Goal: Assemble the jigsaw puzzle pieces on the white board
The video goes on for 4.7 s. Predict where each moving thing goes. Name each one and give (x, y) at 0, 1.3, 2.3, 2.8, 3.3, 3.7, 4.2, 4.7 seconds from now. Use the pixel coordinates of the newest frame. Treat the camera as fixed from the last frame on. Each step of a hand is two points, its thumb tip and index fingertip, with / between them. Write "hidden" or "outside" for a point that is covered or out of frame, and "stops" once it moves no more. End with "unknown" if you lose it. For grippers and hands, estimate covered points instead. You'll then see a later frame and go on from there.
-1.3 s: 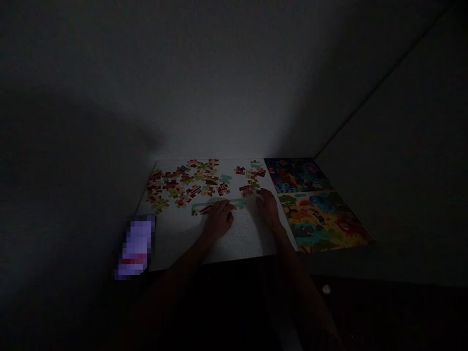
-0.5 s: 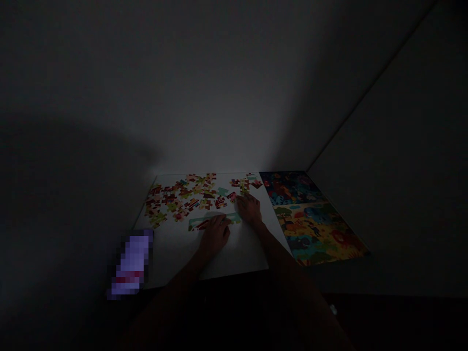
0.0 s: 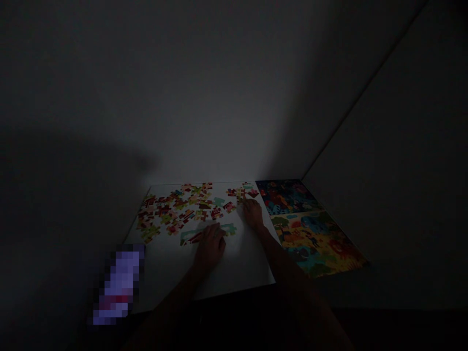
plain teal puzzle piece: (218, 202) (218, 202) (218, 202) (218, 202) (218, 202) (218, 202) (220, 201) (231, 198)
left hand: (221, 238)/(226, 233) (225, 236)/(227, 229) (226, 236)/(228, 230) (225, 237)/(228, 230) (222, 237)/(227, 229) (227, 225)/(228, 225) (227, 229)/(230, 226) (223, 226)/(228, 224)
right hand: (246, 205)/(244, 199) (246, 190)/(251, 188) (253, 184)/(255, 185) (251, 186)/(255, 187) (250, 190)/(251, 185) (228, 197)/(226, 193) (221, 205)/(221, 193) (230, 200)/(231, 196)

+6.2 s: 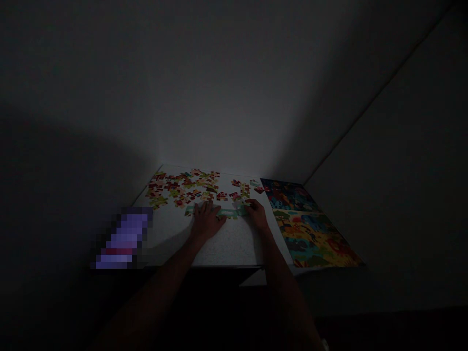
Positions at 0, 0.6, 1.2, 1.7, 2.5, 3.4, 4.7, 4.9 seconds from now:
plain teal puzzle piece: (244, 209) (247, 202) (244, 205) (242, 209) (238, 214) stops
left hand: (224, 217)/(220, 208) (224, 217)/(219, 207) (225, 217)/(220, 206) (228, 221)/(231, 217) (227, 221)/(231, 217) (226, 221)/(231, 216) (217, 218)/(222, 214) (218, 217)/(222, 214)
right hand: (245, 206)/(246, 203) (248, 206)/(250, 195) (247, 209)/(247, 200) (246, 212)/(244, 205) (243, 213)/(242, 210) (242, 211)/(242, 210) (260, 193)/(256, 189) (257, 189)/(256, 187)

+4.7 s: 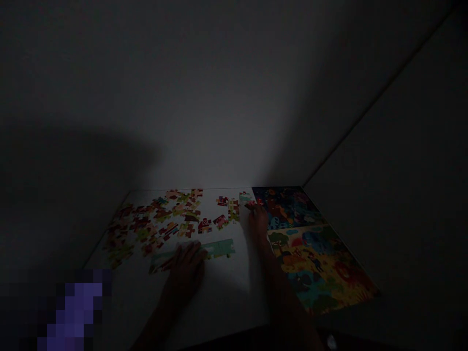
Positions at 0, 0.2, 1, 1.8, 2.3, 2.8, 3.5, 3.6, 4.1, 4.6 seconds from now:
teal puzzle piece with white cloud: (245, 198) (245, 198) (245, 196) (250, 200) (244, 230) (242, 235) (240, 242) stops
right hand: (252, 211)/(248, 205) (249, 206)/(248, 202) (241, 200)/(247, 191) (251, 202)/(253, 194) (247, 234)/(249, 220) unknown

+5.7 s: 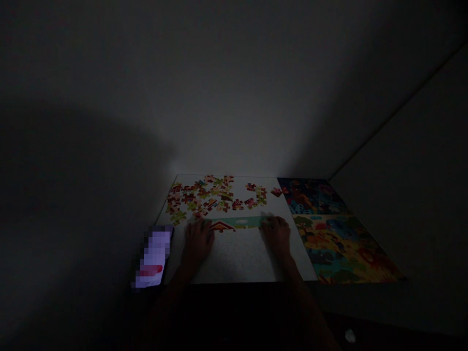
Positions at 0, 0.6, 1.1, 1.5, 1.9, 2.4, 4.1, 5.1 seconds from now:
right hand: (264, 223)/(267, 219) (265, 222)/(269, 218) (274, 214)/(272, 212) (279, 197)/(275, 194) (272, 196)/(269, 194) (277, 196)/(277, 190) (277, 195)/(274, 194) (240, 207)/(242, 200)

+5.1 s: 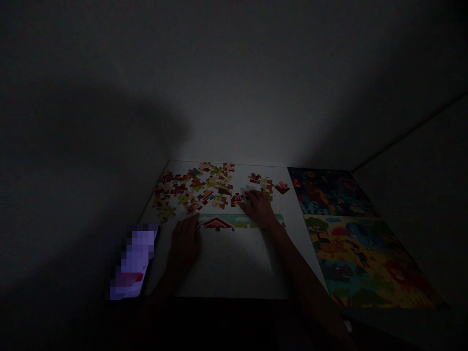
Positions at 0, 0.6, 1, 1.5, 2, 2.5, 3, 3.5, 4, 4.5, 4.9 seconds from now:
red puzzle piece with white markings: (236, 200) (237, 201) (242, 201) (225, 233) (202, 236) (202, 237) (201, 237) (202, 235) (202, 236) (206, 237) (210, 237)
left hand: (197, 231)/(199, 216) (195, 231)/(199, 216) (195, 231)/(202, 220) (194, 232)/(201, 220) (195, 231)/(200, 221) (196, 231)/(201, 222) (195, 232)/(202, 222) (197, 230)/(204, 222) (196, 232)/(205, 224) stops
right hand: (240, 204)/(243, 194) (239, 206)/(243, 197) (246, 202)/(249, 201) (231, 234)/(234, 231) (208, 239)/(204, 233) (205, 238)/(201, 232) (199, 246)/(200, 235) (201, 244)/(202, 233) (202, 244)/(202, 233) (203, 242)/(202, 232) (260, 230)/(262, 220)

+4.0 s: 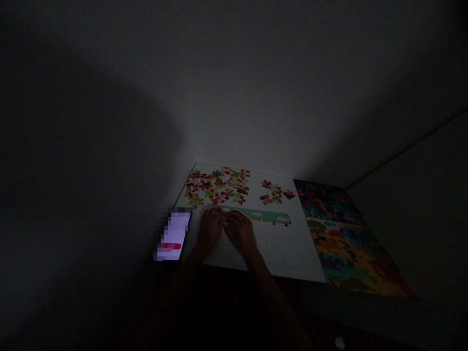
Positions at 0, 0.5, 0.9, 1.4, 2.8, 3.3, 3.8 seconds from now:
left hand: (219, 219)/(226, 213) (221, 220)/(226, 214) (225, 222)/(228, 215) (228, 222)/(231, 215) (221, 219)/(227, 213) (223, 219)/(227, 214) (226, 220)/(228, 215)
right hand: (225, 227)/(225, 219) (226, 226)/(226, 218) (270, 224)/(272, 217) (278, 212)/(276, 212) unknown

